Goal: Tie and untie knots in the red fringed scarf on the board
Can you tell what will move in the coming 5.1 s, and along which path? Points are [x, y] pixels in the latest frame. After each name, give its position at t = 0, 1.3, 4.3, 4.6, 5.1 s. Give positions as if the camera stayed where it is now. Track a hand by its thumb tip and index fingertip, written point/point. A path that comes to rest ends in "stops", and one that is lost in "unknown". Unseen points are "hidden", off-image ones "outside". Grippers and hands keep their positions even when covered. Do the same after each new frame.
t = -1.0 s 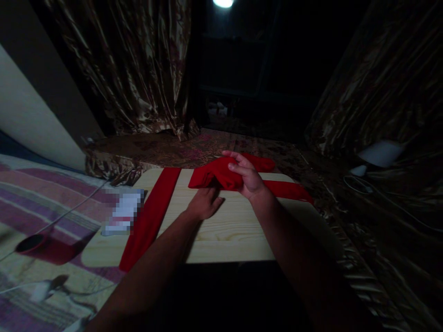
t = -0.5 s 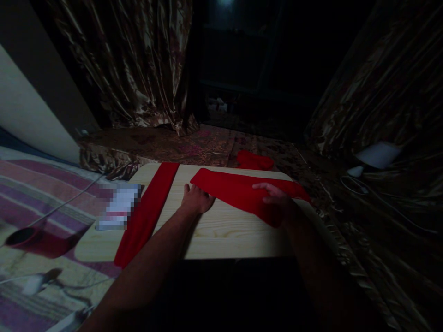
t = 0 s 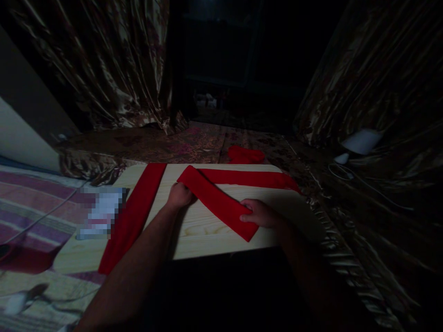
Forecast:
red fringed scarf: [218, 189] [212, 182] [208, 183] [201, 185] [210, 189]
left hand: [194, 187]/[196, 184] [190, 181]/[184, 169] [185, 175]/[192, 174] [188, 179]/[191, 173] [205, 185]/[196, 174]
right hand: [239, 219]/[237, 210] [222, 197]/[223, 190] [211, 185]/[218, 170] [202, 177]/[197, 170] [205, 174]/[200, 173]

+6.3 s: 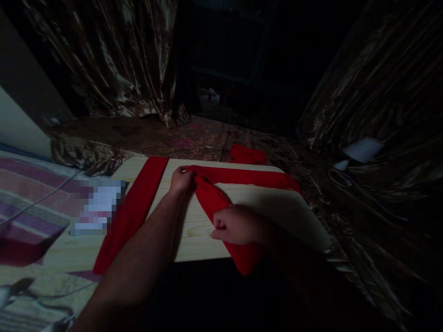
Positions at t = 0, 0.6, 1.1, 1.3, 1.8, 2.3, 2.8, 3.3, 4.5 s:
red fringed scarf: [215, 180] [224, 179] [220, 180] [224, 177] [220, 176] [222, 174] [216, 174] [222, 174] [217, 174]
left hand: [195, 173]/[192, 169] [194, 172]/[194, 167] [198, 179]/[191, 171] [196, 179]/[192, 168] [189, 176]/[182, 167] [186, 177]/[188, 167] [182, 178]/[188, 169] [197, 184]/[195, 171] [202, 185]/[197, 170]
right hand: [213, 231]/[217, 230] [235, 193]/[229, 192] [222, 228]/[215, 216] [232, 191]/[229, 182] [237, 183]/[240, 174] [236, 182]/[237, 171] [220, 182]/[222, 171] [208, 190]/[206, 182] [226, 181]/[228, 173]

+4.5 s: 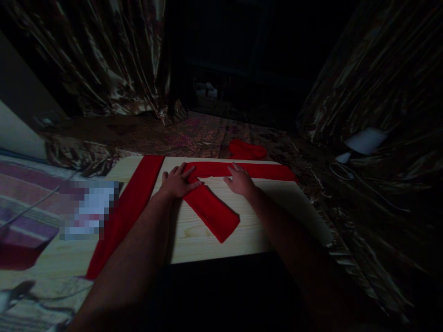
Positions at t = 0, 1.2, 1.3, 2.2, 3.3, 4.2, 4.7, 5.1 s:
red fringed scarf: [215, 171] [225, 171] [229, 171] [224, 169] [225, 170] [225, 170] [222, 168] [223, 167]
left hand: [200, 182]/[194, 166] [196, 174]/[189, 162] unknown
right hand: [224, 177]/[227, 168] [225, 219]/[219, 206] [226, 219]/[219, 211] [241, 214]/[240, 215] [268, 178]/[269, 172] [256, 175]/[253, 175] [256, 174]/[252, 170] [240, 174]/[238, 173]

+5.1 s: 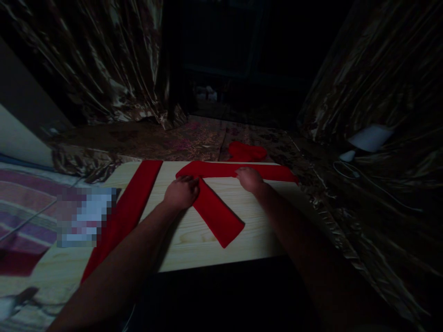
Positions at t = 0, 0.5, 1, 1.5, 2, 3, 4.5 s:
left hand: [198, 186]/[200, 180] [199, 188]/[197, 177] [196, 184]/[197, 178] [200, 183]/[198, 170] stops
right hand: [238, 177]/[236, 175] [245, 171]/[242, 170] [242, 177]/[247, 167] [250, 178]/[256, 167] [274, 178]/[278, 170] [277, 178]/[280, 175] [261, 170]/[256, 164]

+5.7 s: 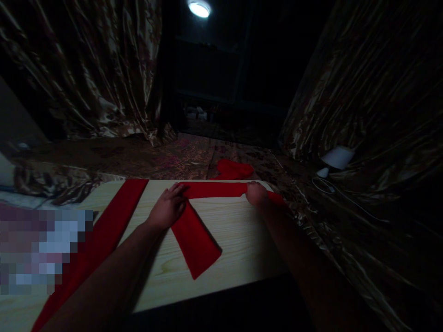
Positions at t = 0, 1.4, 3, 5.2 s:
red fringed scarf: [215, 190] [212, 194] [201, 196] [192, 226]
left hand: [184, 204]/[187, 201] [181, 206]/[185, 201] [193, 229]/[203, 229] [192, 214]/[194, 212]
right hand: [249, 190]/[247, 187] [246, 198]/[248, 193] [221, 204]/[219, 201] unknown

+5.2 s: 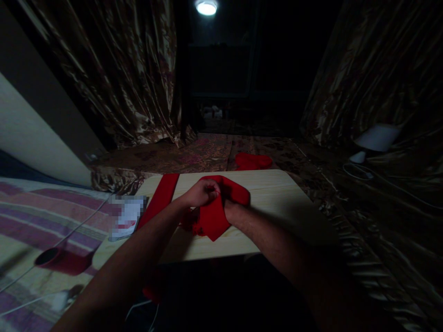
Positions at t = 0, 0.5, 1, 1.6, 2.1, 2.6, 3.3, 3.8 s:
red fringed scarf: [218, 205] [218, 205] [217, 204] [220, 205] [222, 204] [221, 205] [223, 202] [226, 199]
left hand: [217, 195]/[219, 194] [208, 201]/[206, 199] [203, 225]/[202, 215] [209, 227]/[208, 212] [209, 197]/[208, 196] [208, 188]/[198, 193] [206, 189]/[201, 190] [210, 181]/[204, 170]

